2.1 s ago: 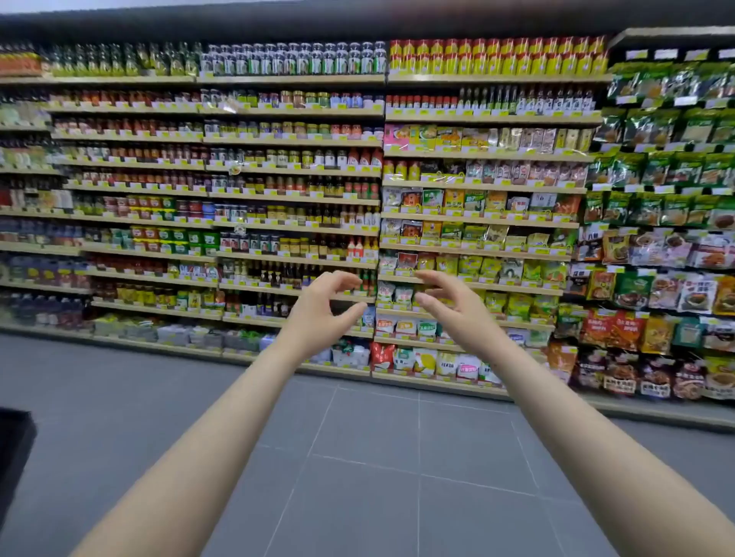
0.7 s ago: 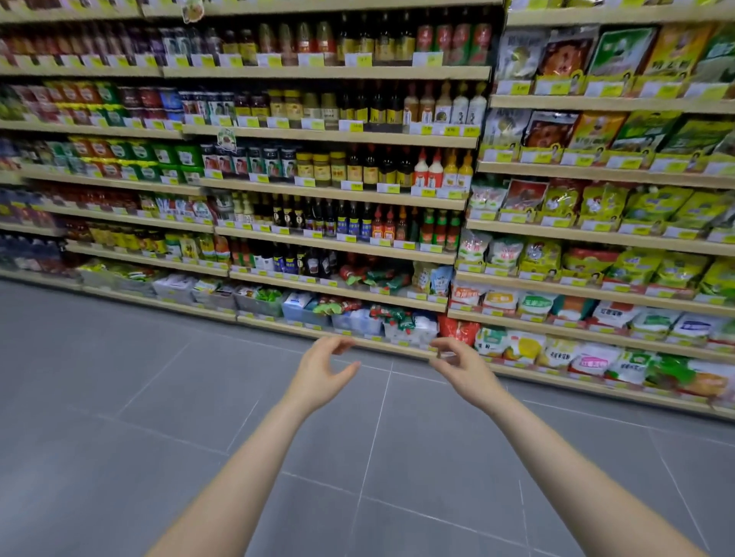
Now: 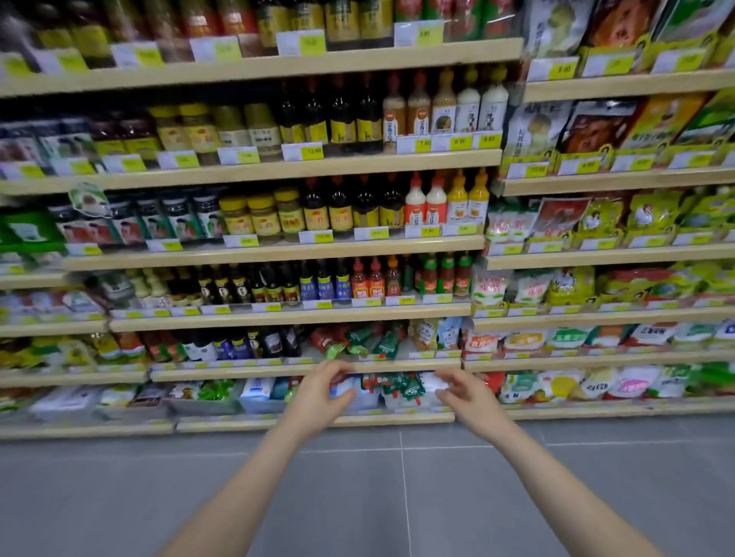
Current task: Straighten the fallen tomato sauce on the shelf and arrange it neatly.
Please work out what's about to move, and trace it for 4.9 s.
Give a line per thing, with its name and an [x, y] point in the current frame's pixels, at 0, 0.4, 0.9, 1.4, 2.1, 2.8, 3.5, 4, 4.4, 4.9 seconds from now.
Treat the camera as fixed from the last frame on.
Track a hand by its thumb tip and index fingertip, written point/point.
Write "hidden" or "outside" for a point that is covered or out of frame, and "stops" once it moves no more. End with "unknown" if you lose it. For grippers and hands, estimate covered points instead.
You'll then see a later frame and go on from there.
dark green ketchup pouch: [387, 342] [387, 342] [387, 342] [387, 342] [379, 346] [384, 333] stops
left hand: [353, 388]/[354, 371] [371, 351]/[371, 340] [371, 352]/[373, 339] [364, 357]/[362, 351] [368, 364]/[369, 347] [387, 344]/[383, 334] [387, 348]/[383, 335] [356, 351]/[353, 340] [355, 351]/[351, 338] [349, 349]/[341, 332]
right hand: [435, 389]/[431, 372] [419, 350]/[416, 340] [392, 359]/[393, 346] [385, 356]/[383, 345] [384, 356]/[381, 349] [392, 322]/[387, 329] [378, 325]/[388, 321] [385, 337]/[399, 329] [385, 332]/[399, 324] [384, 354]/[389, 347]

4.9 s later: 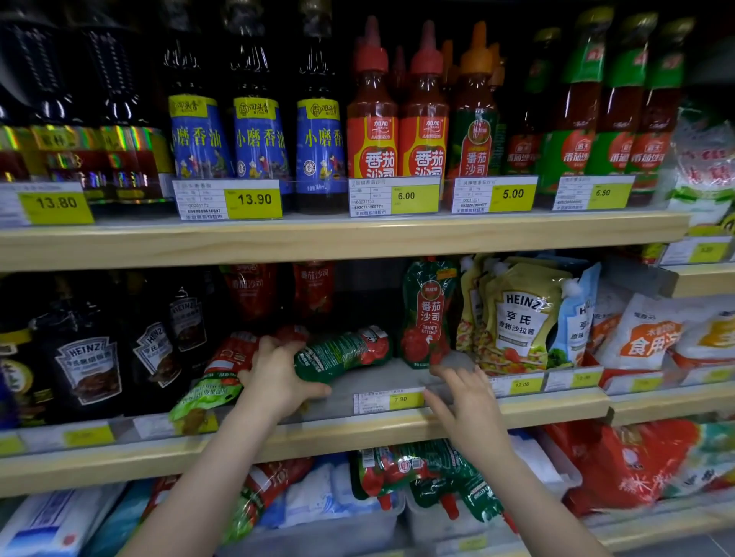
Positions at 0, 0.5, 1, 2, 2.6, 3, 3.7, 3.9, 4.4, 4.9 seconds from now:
dark green ketchup pouch: [341, 354] [376, 367] [379, 350] [373, 318] stops
red ketchup pouch with light green top: [291, 345] [291, 345] [291, 345] [291, 345] [295, 359] [288, 373] [316, 341] [313, 336] [318, 320] [319, 322]
left hand: [327, 384]/[304, 342] [376, 405]/[371, 391] [333, 415]/[321, 366] [322, 393]/[314, 374] [315, 409]/[314, 378] [315, 374]/[305, 370] [333, 360]/[319, 339] [337, 364]/[272, 325] [339, 347]/[296, 323] [335, 350]/[296, 326]
right hand: [426, 389]/[432, 371] [386, 414]/[381, 366] [386, 334]/[383, 336] [364, 344]/[392, 321] [405, 376]/[411, 378] [406, 378]/[408, 383] [404, 376]/[406, 386] [405, 378]/[407, 390] [405, 377]/[408, 384] [376, 377]/[375, 383]

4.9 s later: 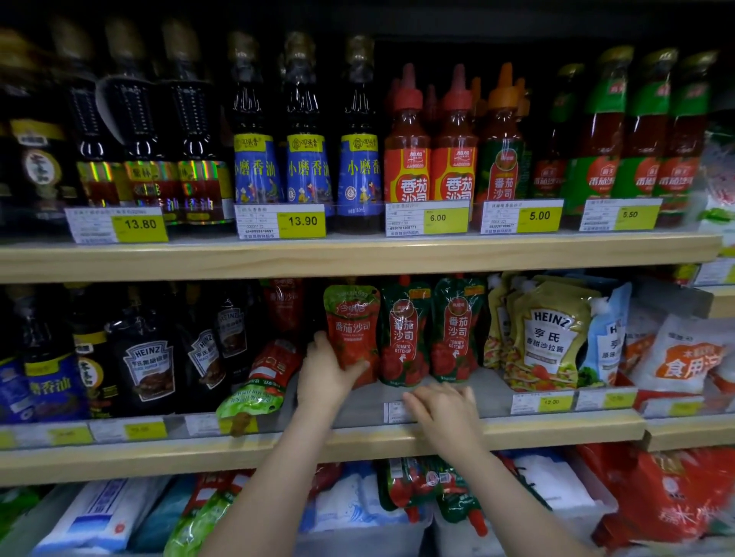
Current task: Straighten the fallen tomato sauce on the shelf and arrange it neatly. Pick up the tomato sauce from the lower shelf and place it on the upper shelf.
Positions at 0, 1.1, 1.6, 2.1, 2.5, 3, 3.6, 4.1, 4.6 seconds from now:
red ketchup pouch with light green top: [264, 379] [285, 362] [292, 351] [292, 339] stops
left hand: [366, 360]/[330, 337] [273, 340]/[266, 335] [294, 307]/[282, 300] [314, 370]/[262, 322] [314, 364]/[266, 317] [424, 432]/[418, 388] [455, 426]/[442, 397] [473, 448]/[460, 408] [482, 495]/[462, 445]
right hand: [406, 387]/[404, 394] [408, 392]/[408, 399] [409, 392]/[409, 400] [410, 394]/[411, 402] [409, 392]/[411, 404] [443, 411]/[442, 395] [520, 419]/[503, 389] [529, 429]/[513, 394] [559, 525]/[544, 484]

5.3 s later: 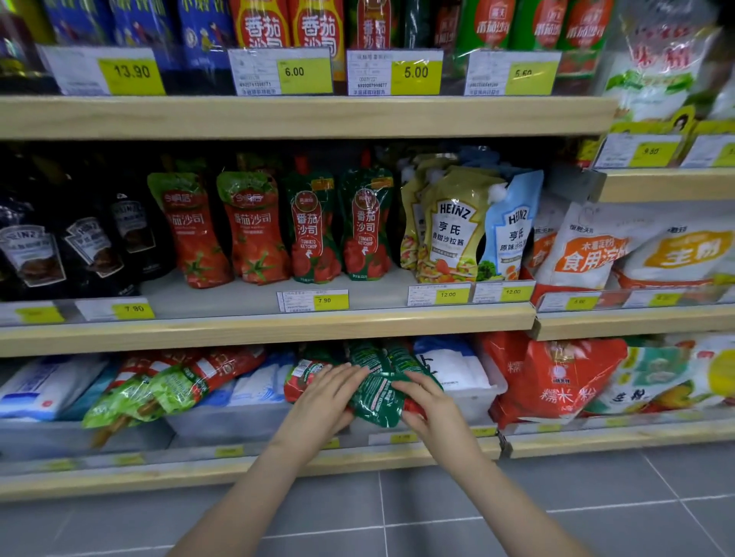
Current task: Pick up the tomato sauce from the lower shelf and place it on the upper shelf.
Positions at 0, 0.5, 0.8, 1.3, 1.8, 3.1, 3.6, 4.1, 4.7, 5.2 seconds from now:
dark green ketchup pouch: [350, 388] [346, 370] [372, 374] [392, 357] [402, 293] [364, 227] [360, 220] [378, 193] stops
left hand: [345, 423]/[361, 372] [338, 395]/[343, 358] [375, 421]/[366, 377] [392, 411]/[383, 365] [378, 351]/[367, 302] [305, 301]/[286, 299] [306, 302]/[286, 299] [308, 304]/[289, 299] [399, 370]/[393, 334] [413, 426]/[415, 376]
right hand: [403, 410]/[392, 380] [353, 330]/[357, 332] [362, 313]/[364, 315] [392, 331]/[392, 325] [385, 319]/[400, 288] [362, 257]/[393, 235] [365, 250]/[391, 232] [394, 297]/[401, 264] [478, 306]/[473, 278] [480, 315]/[472, 281]

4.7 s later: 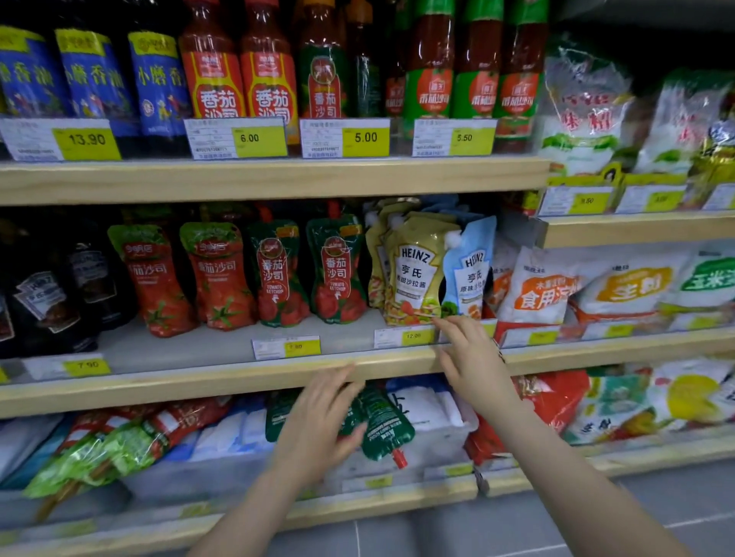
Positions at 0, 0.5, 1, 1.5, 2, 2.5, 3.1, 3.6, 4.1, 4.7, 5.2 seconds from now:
dark green ketchup pouch: [382, 421] [381, 420] [370, 406] [339, 314] [348, 278] [348, 277] [342, 290] [347, 289] [347, 284] stops
left hand: [366, 418]/[359, 379] [386, 472]/[387, 418] [361, 385]/[365, 373] [327, 252]/[323, 245] [352, 223]/[355, 211] [370, 288]/[347, 255] [350, 305]/[336, 275] [350, 319]/[321, 281] [349, 317]/[326, 288] [271, 351]/[258, 324] [205, 379]/[200, 337]
right hand: [442, 347]/[436, 319] [445, 356]/[436, 322] [447, 354]/[434, 321] [445, 351]/[434, 319] [445, 351]/[433, 319] [443, 351]/[432, 319] [443, 350]/[432, 321] [349, 242]/[363, 226] [342, 257]/[354, 257] [348, 331]/[359, 300] [277, 366]/[265, 333]

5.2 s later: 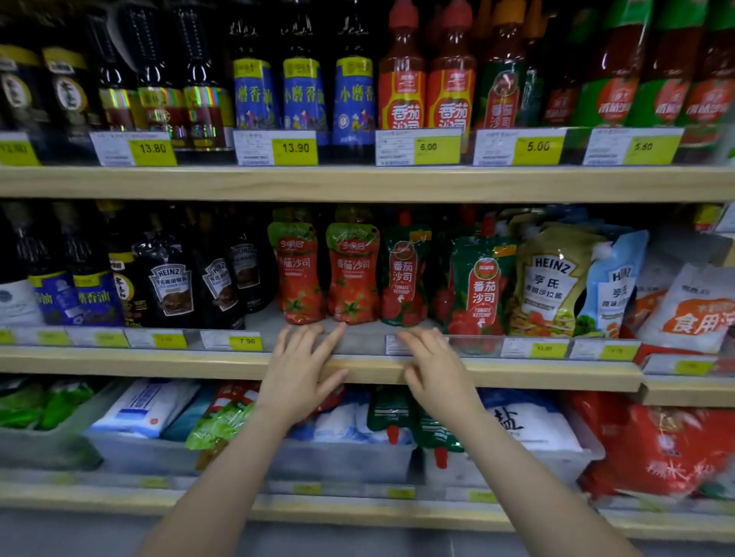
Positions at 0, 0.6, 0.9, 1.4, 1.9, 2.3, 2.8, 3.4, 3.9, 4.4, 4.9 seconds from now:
dark green ketchup pouch: [436, 427] [436, 427] [436, 427] [436, 427] [436, 427] [449, 416] [458, 406] [461, 414] [466, 388] [415, 278] [409, 286]
left hand: [346, 365]/[338, 326] [335, 366]/[336, 327] [338, 363]/[336, 328] [364, 399]/[363, 360] [385, 472]/[401, 424] [435, 456]/[440, 395] [454, 429]/[456, 407] [450, 495]/[454, 443] [434, 454]/[433, 404] [314, 345]/[301, 335] [314, 346]/[299, 340]
right hand: [410, 362]/[398, 329] [398, 364]/[394, 330] [402, 367]/[394, 330] [404, 404]/[404, 358] [438, 460]/[434, 432] [465, 443]/[462, 423] [479, 375]/[472, 366] [470, 386]/[468, 378] [420, 411]/[462, 381] [379, 297]/[415, 274] [377, 311]/[429, 284]

